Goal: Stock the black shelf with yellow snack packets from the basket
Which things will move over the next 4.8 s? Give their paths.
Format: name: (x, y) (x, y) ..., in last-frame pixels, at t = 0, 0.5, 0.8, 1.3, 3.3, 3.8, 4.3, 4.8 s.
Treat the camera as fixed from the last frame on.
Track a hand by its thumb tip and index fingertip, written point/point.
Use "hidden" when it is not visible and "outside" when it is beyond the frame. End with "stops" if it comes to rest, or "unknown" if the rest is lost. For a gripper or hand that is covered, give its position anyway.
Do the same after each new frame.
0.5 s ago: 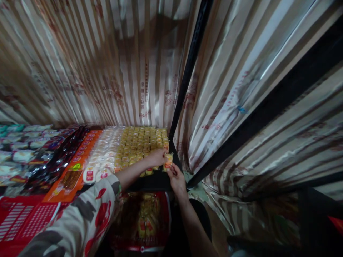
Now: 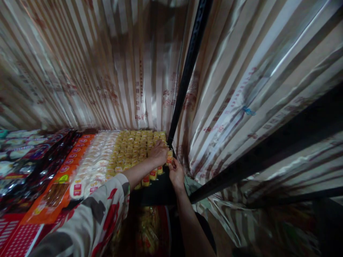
yellow snack packet with red label: hidden hidden hidden hidden hidden hidden (156, 194) (170, 166)

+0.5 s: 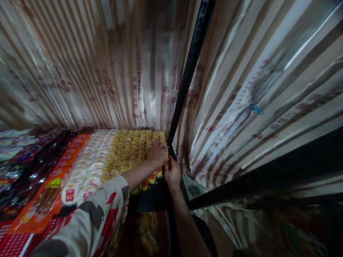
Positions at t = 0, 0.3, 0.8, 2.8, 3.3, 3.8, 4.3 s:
yellow snack packet with red label: hidden hidden hidden hidden hidden (155, 198) (169, 167)
left hand: (164, 151)/(166, 150) (164, 151)/(165, 152) (167, 159)/(169, 157) unknown

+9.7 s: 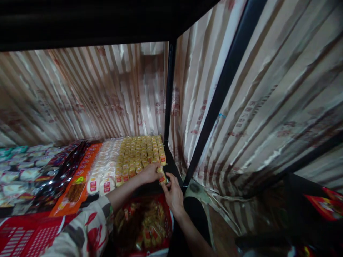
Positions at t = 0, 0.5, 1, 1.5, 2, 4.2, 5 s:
yellow snack packet with red label: (161, 176) (167, 164) (165, 159) (164, 162) stops
left hand: (160, 175)/(161, 171) (165, 163)/(167, 156) (166, 171)/(170, 164) (166, 174)/(167, 168) (163, 200)/(167, 191) (126, 215)/(125, 212) (144, 187)/(142, 185)
right hand: (164, 182)/(166, 174) (167, 168)/(169, 163) (168, 167)/(167, 160) (167, 168)/(167, 160) (165, 181)/(165, 175) (132, 210)/(132, 210) (148, 192)/(149, 187)

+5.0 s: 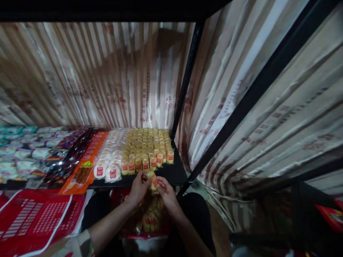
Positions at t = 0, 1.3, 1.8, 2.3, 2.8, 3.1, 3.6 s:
yellow snack packet with red label: (153, 181) (173, 131) (173, 136) stops
left hand: (151, 179)/(148, 176) (173, 131)/(174, 127) (171, 135)/(172, 133) (172, 134)/(173, 134) (173, 134)/(173, 133) (174, 138)/(178, 138) (173, 157)/(180, 154)
right hand: (155, 183)/(155, 179) (175, 136)/(173, 134) (173, 138)/(171, 138) (173, 137)/(170, 139) (173, 137)/(170, 140) (177, 139)/(174, 139) (176, 155)/(174, 154)

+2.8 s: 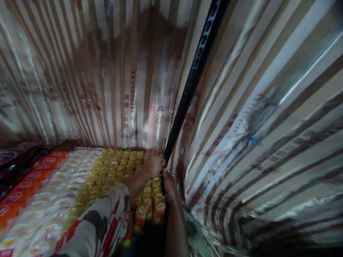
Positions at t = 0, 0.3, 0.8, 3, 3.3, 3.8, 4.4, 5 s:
left hand: (163, 161)/(163, 158) (165, 172)/(171, 171) (162, 235)/(176, 222) outside outside outside outside outside/(129, 246)
right hand: (164, 168)/(159, 169) (168, 172)/(164, 170) (167, 221)/(163, 209) outside outside outside outside outside/(154, 236)

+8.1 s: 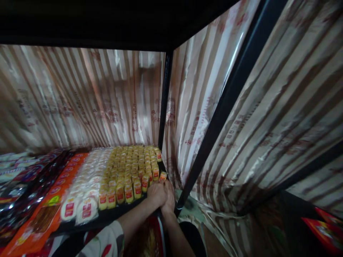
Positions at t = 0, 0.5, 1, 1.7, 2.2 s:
yellow snack packet with red label: (162, 178) (163, 187) (160, 186) (164, 171) (164, 156)
left hand: (165, 187)/(165, 185) (160, 195)/(159, 190) (157, 190)/(154, 182) (160, 167)/(159, 160) (164, 153)/(163, 148)
right hand: (164, 189)/(161, 183) (164, 199)/(160, 197) (162, 195)/(165, 186) (163, 176)/(166, 170) (164, 159)/(167, 154)

